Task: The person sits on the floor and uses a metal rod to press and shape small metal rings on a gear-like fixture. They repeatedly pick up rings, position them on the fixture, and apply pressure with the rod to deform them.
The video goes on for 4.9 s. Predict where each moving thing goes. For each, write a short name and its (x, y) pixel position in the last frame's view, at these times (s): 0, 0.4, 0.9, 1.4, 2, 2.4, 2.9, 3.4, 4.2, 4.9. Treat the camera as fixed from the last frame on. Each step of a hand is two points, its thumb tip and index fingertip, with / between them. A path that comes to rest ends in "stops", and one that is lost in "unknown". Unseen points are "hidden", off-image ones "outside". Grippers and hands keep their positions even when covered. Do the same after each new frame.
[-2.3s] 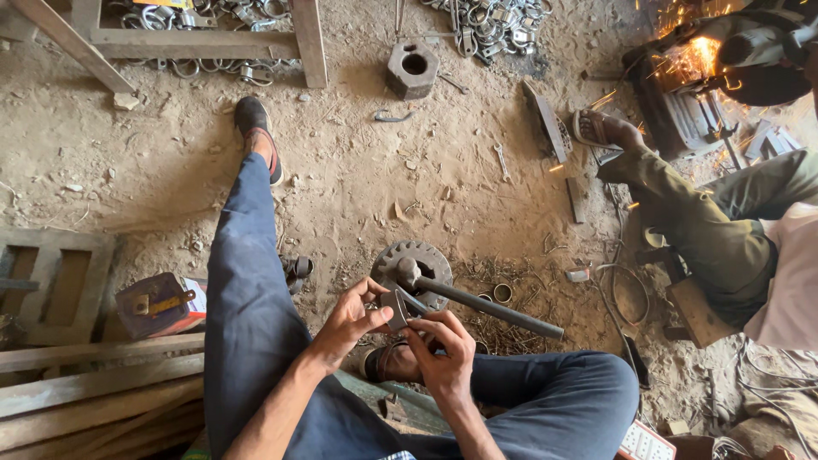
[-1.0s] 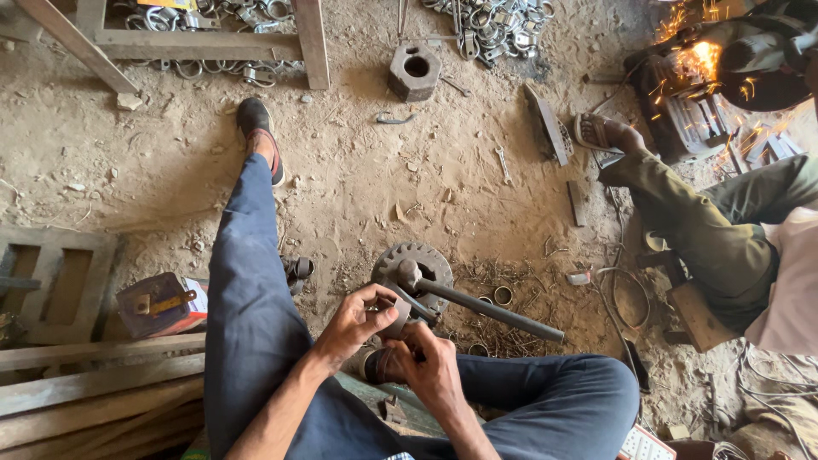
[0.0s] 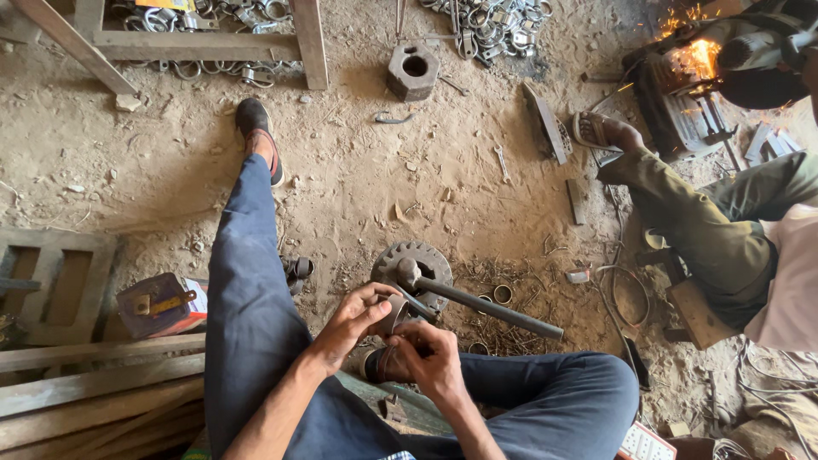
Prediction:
short metal pipe ring: (392, 314) (393, 320) (393, 320) (392, 322) (390, 316) (388, 316) (390, 314) (391, 301) (395, 302) (382, 296)
left hand: (388, 306)/(400, 298) (388, 307)/(402, 305) (386, 306)/(400, 304) (388, 311)/(401, 313) (384, 305)/(397, 303) (387, 305)/(393, 301) (391, 309)/(394, 301) (388, 309)/(389, 285) (393, 315)/(395, 286) (396, 317)/(392, 277)
right hand: (397, 339)/(395, 332) (393, 342)/(389, 345) (389, 343)/(388, 340) (389, 341)/(382, 345) (391, 343)/(394, 335) (393, 342)/(400, 333) (397, 340)/(400, 331) (408, 329)/(415, 322) (399, 329)/(404, 318) (409, 318)/(411, 311)

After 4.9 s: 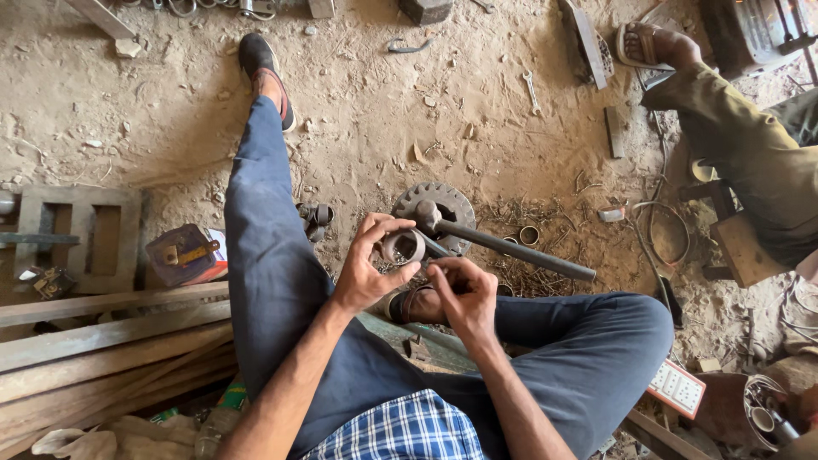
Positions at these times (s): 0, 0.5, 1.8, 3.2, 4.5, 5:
short metal pipe ring: (403, 247) (408, 245) (429, 272) (397, 228) (397, 237) (399, 239)
flat metal file: (437, 249) (437, 249) (437, 249) (435, 249) (433, 245) (414, 252)
left hand: (418, 267)/(412, 226) (413, 268)/(410, 218) (432, 297)/(438, 252) (391, 244)/(397, 207) (413, 250)/(391, 222) (414, 250)/(394, 224)
right hand: (432, 269)/(434, 261) (432, 268)/(442, 231) (442, 263)/(448, 255) (437, 268)/(448, 242) (451, 260)/(453, 241) (433, 264)/(427, 240)

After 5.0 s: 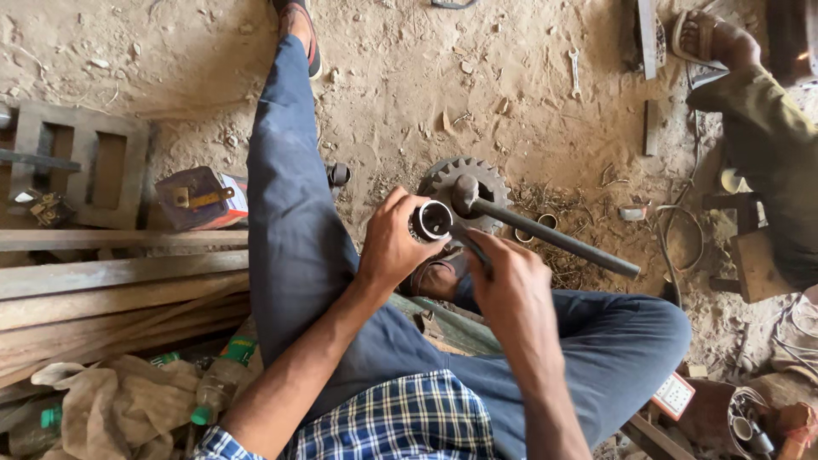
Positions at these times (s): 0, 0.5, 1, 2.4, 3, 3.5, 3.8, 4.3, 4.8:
flat metal file: (472, 245) (475, 236) (470, 236) (481, 249) (491, 253) (473, 237) (478, 234) (483, 210) (490, 243)
left hand: (446, 235)/(429, 204) (446, 234)/(433, 202) (441, 236)/(432, 197) (446, 240)/(438, 194) (446, 232)/(430, 196) (450, 236)/(431, 200) (453, 234)/(433, 203) (445, 233)/(425, 200) (452, 241)/(447, 189)
right hand: (472, 255)/(469, 228) (472, 245)/(470, 218) (475, 250)/(474, 227) (477, 254)/(480, 233) (489, 259)/(490, 234) (470, 239)/(469, 218) (477, 241)/(476, 223) (482, 223)/(482, 196) (487, 250)/(489, 228)

